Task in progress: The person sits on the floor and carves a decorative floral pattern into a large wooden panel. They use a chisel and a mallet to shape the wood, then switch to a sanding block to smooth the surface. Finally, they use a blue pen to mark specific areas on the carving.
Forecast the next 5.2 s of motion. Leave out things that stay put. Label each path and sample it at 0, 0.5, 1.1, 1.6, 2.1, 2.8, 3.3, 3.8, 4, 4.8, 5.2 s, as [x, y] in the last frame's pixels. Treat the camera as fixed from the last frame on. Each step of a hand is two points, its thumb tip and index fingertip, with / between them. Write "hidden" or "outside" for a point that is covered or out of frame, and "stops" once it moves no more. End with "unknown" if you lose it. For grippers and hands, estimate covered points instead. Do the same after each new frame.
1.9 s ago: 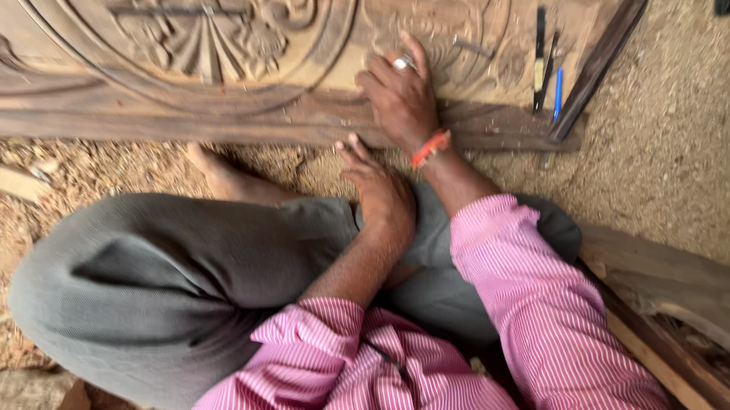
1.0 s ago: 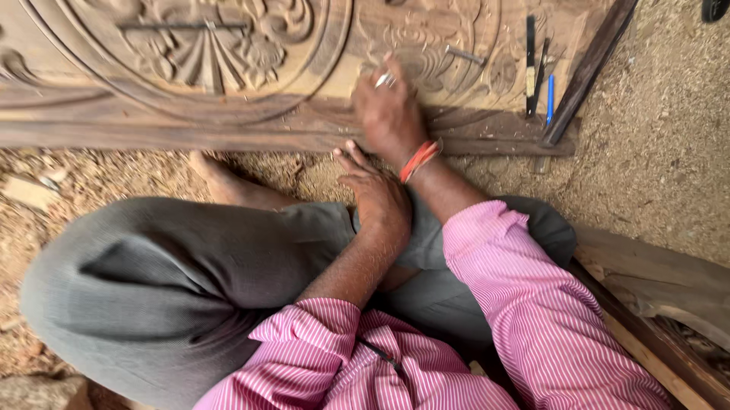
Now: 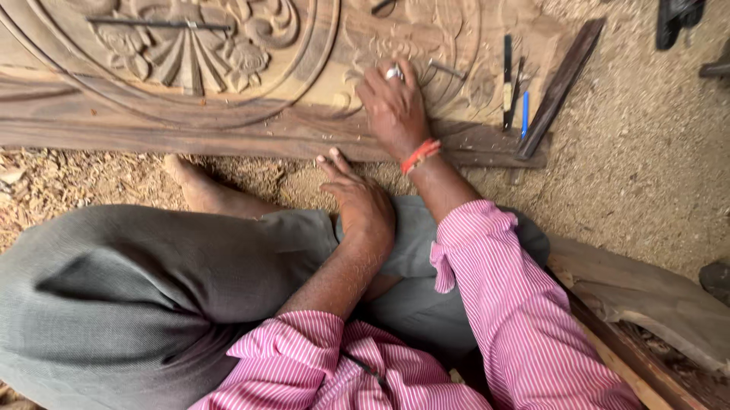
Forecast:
right hand: [370, 91]/[363, 88] [359, 114]/[352, 118] [359, 87]/[347, 85] [341, 82]/[332, 80] [340, 69]/[335, 73] [371, 76]/[369, 74] [402, 101]/[404, 99] [370, 121]/[364, 115] [358, 131]/[349, 121] [374, 114]/[366, 111] [347, 130]/[350, 133]

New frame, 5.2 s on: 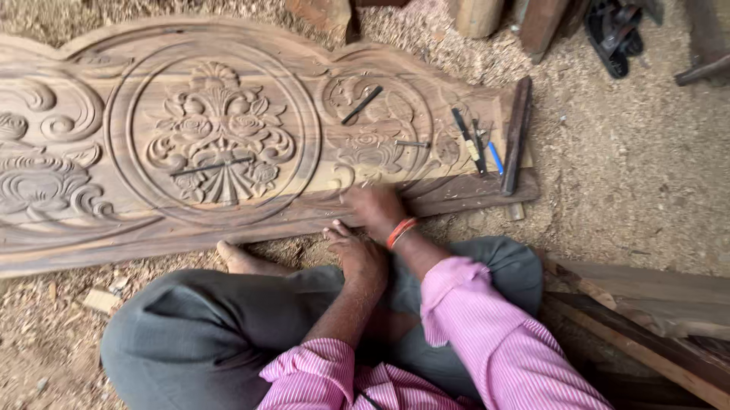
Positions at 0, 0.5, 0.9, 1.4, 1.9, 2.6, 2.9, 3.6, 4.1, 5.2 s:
teal sandpaper scrap with yellow print: hidden outside outside outside [335, 203] [348, 173] [344, 179] [363, 186] [340, 165] [322, 167]
folded reddish-brown sandpaper: hidden [448, 168] [454, 176] [441, 162] [427, 161] stops
left hand: [373, 247]/[356, 227] [294, 61]/[284, 43] outside outside [333, 196]/[331, 212] [361, 252]/[360, 241] [412, 386]/[406, 339] [334, 251]/[331, 216] [329, 270]/[321, 223] [335, 254]/[327, 225]
right hand: [355, 210]/[360, 211] [441, 174]/[476, 168] [441, 184]/[479, 180] [429, 170]/[467, 164] [345, 212]/[341, 191] [350, 173]/[352, 166] [351, 180]/[350, 170] [366, 182]/[374, 178] [349, 170]/[356, 159] [330, 169]/[331, 159]

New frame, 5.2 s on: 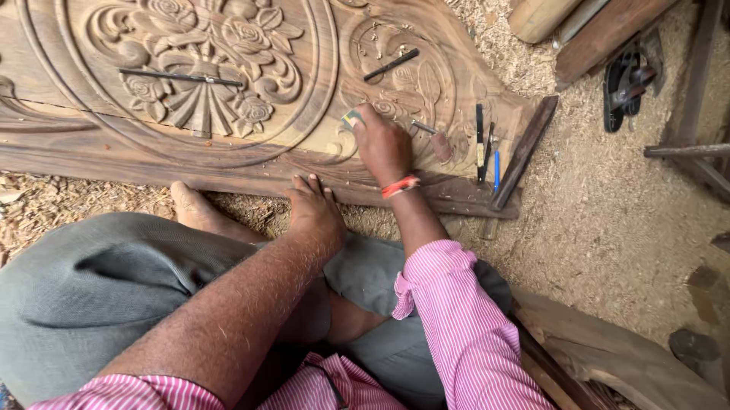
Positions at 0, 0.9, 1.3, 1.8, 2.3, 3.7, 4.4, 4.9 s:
teal sandpaper scrap with yellow print: [352, 118] [369, 121] [362, 121] [347, 117] [362, 120] [345, 119] [344, 130] [374, 139]
right hand: [355, 123]/[360, 112] [374, 126]/[381, 118] [368, 125]/[372, 116] [357, 121]/[359, 110] [369, 126]/[376, 109] [337, 123]/[349, 119] [336, 128]/[348, 128] [364, 141]/[370, 141]

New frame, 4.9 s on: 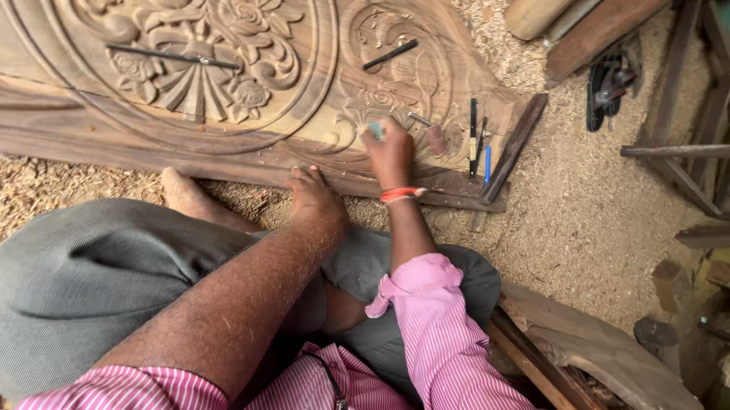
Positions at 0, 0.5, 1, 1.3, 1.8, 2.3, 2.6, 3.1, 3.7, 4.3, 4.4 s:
teal sandpaper scrap with yellow print: [375, 130] [373, 139] [376, 141] [374, 140] [381, 142] [387, 142] [396, 144] [391, 145] [388, 147] [364, 153] [389, 149]
right hand: [365, 131]/[372, 131] [368, 138]/[379, 137] [372, 142]/[383, 139] [373, 141]/[377, 136] [378, 143]/[386, 139] [383, 142]/[390, 138] [391, 139]/[395, 146] [386, 142]/[393, 147] [384, 143]/[383, 147] [371, 153]/[375, 158] [389, 146]/[392, 150]

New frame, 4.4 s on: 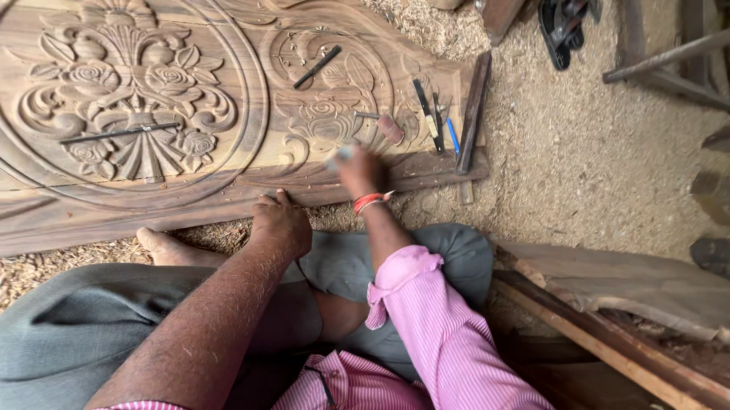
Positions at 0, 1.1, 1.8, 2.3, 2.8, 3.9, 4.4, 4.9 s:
blue pen: [454, 137] [450, 113] [367, 156] [399, 147] [389, 130] [372, 134] stops
left hand: [298, 228]/[290, 204] [352, 279]/[314, 246] [355, 191]/[337, 189] [327, 255]/[321, 254] [297, 244]/[284, 215] [295, 253]/[286, 223] stops
right hand: [334, 155]/[341, 158] [448, 124]/[451, 120] [359, 169]/[357, 158] [394, 150]/[391, 152] [384, 141]/[389, 134] [263, 169]/[248, 156] [263, 167]/[254, 160] [263, 164]/[256, 155]

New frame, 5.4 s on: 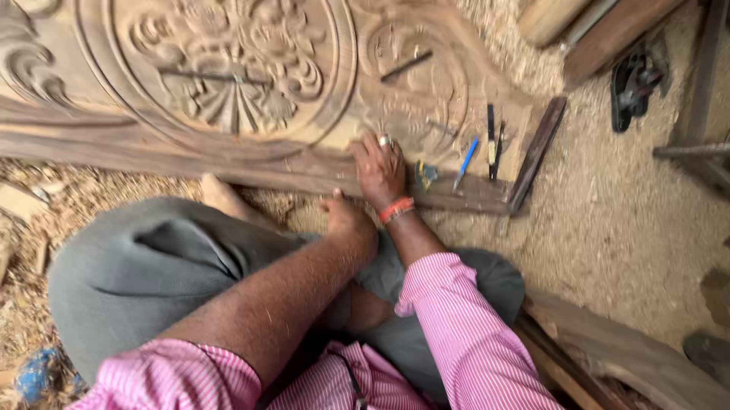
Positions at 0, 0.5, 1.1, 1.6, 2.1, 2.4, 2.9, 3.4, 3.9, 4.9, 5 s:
blue pen: [467, 162] [467, 162] [467, 162] [467, 162] [467, 162] [467, 162] [467, 162] [467, 162] [467, 162] [470, 145] [470, 143]
folded reddish-brown sandpaper: hidden hidden hidden hidden hidden hidden [351, 160] hidden hidden [409, 123] [406, 123]
left hand: [361, 242]/[354, 219] [362, 231]/[352, 209] [362, 233]/[352, 217] [358, 237]/[351, 216] [359, 228]/[348, 194] [353, 225]/[339, 192] [347, 238]/[335, 197] [353, 234]/[338, 198] [349, 239]/[341, 200] [345, 239]/[331, 210] [343, 239]/[332, 208]
right hand: [360, 151]/[355, 144] [361, 148]/[358, 139] [361, 150]/[359, 143] [360, 145]/[358, 140] [344, 156]/[335, 151] [342, 154]/[333, 150] [352, 163]/[349, 155] [331, 163]/[341, 157] [322, 158]/[339, 160] [440, 126]/[441, 126] [444, 152]/[446, 161]

